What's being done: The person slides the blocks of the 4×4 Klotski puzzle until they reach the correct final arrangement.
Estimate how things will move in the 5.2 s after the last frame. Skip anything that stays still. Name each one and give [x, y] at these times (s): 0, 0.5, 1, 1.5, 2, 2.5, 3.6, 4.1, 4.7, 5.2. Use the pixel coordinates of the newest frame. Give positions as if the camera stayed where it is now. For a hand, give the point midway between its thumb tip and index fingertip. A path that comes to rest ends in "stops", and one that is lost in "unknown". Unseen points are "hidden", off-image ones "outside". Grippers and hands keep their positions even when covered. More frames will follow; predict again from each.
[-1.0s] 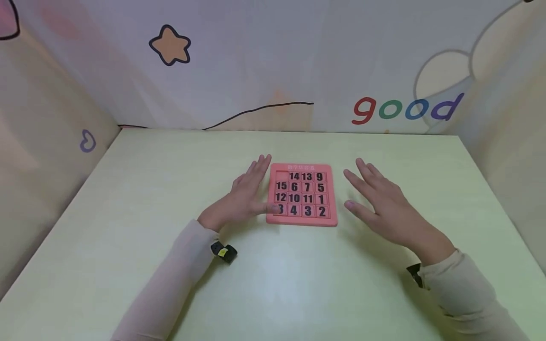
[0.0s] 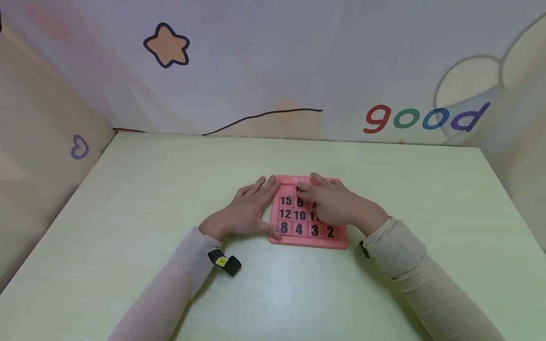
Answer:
pink number tile 15: [286, 201] [286, 201] [285, 199] [286, 189] stops
pink number tile 12: [285, 214] [285, 214] [285, 214] [285, 214] [285, 213] [286, 212] [286, 201] stops
pink number tile 8: [284, 228] [284, 228] [284, 228] [284, 228] [284, 228] [284, 228] [283, 227] [284, 228] [285, 214] [284, 213]
right hand: [307, 197] [304, 203] [298, 208] [298, 200] [297, 216] [296, 217] [298, 231] [297, 238] [296, 228] [298, 234]

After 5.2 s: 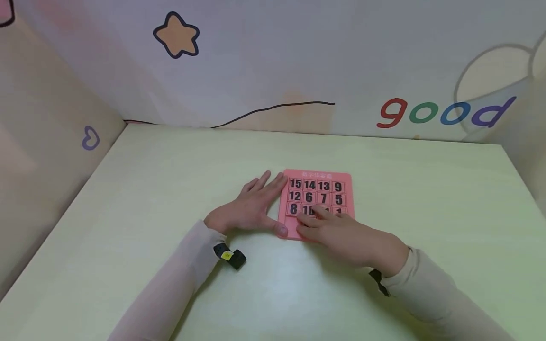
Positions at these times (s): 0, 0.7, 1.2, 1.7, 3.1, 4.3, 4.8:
pink number tile 4: hidden [305, 224] [292, 222] stops
pink number tile 3: [322, 227] [322, 227] [322, 226] [322, 225] [308, 225] stops
pink number tile 2: [340, 229] [340, 229] [340, 229] [340, 229] [324, 227] stops
pink number tile 5: [339, 200] [339, 200] [339, 200] [339, 200] [339, 200] [339, 200] [340, 214]
right hand: [307, 230] [316, 238] [304, 236] [330, 240] [325, 241] [329, 220] [331, 234]

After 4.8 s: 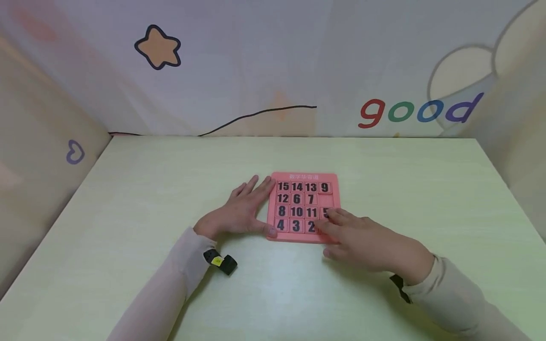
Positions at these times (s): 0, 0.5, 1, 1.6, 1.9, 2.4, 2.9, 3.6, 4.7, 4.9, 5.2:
pink number tile 12: [282, 199] [282, 199] [282, 199] [282, 199] [282, 199] [282, 199] [282, 199] [282, 199] [283, 198] [283, 193] [283, 187]
pink number tile 9: [325, 188] [325, 188] [326, 199] hidden hidden hidden hidden hidden hidden hidden hidden
pink number tile 13: [311, 188] [311, 188] [311, 188] [312, 187] [312, 188] [325, 186] hidden hidden [325, 186] stops
pink number tile 14: [297, 187] [297, 187] [297, 187] [297, 187] [297, 187] [297, 187] [298, 186] [309, 185] stops
right hand: [318, 233] [313, 208] [313, 219] [302, 209] [297, 206] [309, 197] [292, 196] [301, 194] [286, 206] [286, 204] [285, 199]

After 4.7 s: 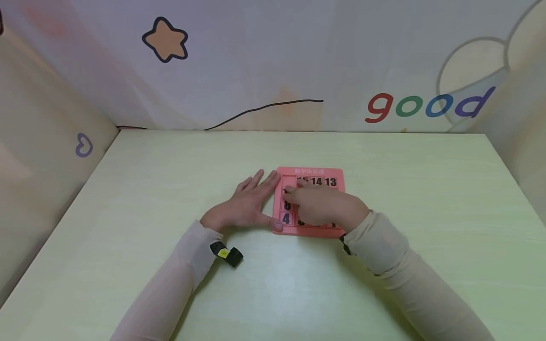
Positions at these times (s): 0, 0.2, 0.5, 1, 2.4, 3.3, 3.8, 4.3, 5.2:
pink number tile 12: [288, 192] [288, 188] [289, 182] stops
pink number tile 8: [288, 206] [288, 206] [288, 206] [288, 206] [289, 198] [288, 193] stops
pink number tile 4: [287, 219] [287, 219] [287, 219] [287, 219] [287, 219] [287, 219] [287, 215] [286, 214] [287, 202]
right hand: [292, 200] [291, 198] [290, 193] [291, 191] [286, 212] [287, 216] [291, 225] [291, 225] [300, 214]

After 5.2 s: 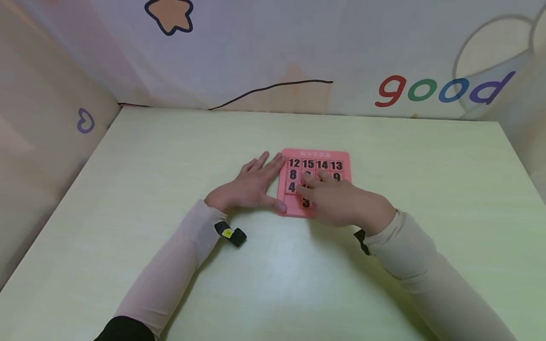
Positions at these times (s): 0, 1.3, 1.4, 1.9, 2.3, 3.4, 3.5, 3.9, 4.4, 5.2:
pink number tile 2: hidden hidden [323, 200] [307, 203] stops
pink number tile 9: [337, 177] [337, 177] [337, 177] [337, 177] [337, 177] [337, 177] [337, 177] [338, 179] [339, 182] [338, 188]
right hand: [305, 199] [322, 211] [330, 213] [316, 215] [324, 218] [324, 212] [324, 217] [330, 198] stops

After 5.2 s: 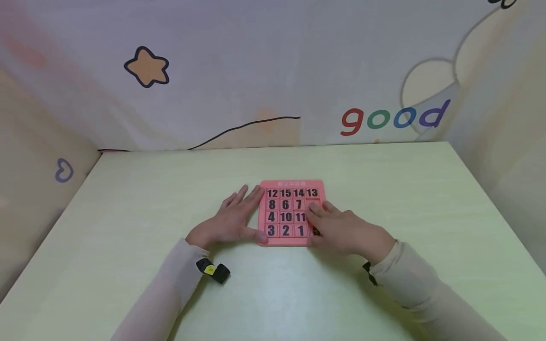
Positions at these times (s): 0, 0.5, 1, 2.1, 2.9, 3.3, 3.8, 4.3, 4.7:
pink number tile 15: [286, 193] [286, 193] [286, 193] [285, 192] [299, 194] stops
pink number tile 12: [273, 193] [273, 193] [273, 193] [273, 193] [273, 193] [273, 195] [286, 193] stops
right hand: [306, 223] [305, 203] [304, 215] [292, 199] [298, 200] [275, 207] [284, 205] [278, 210] [275, 212]

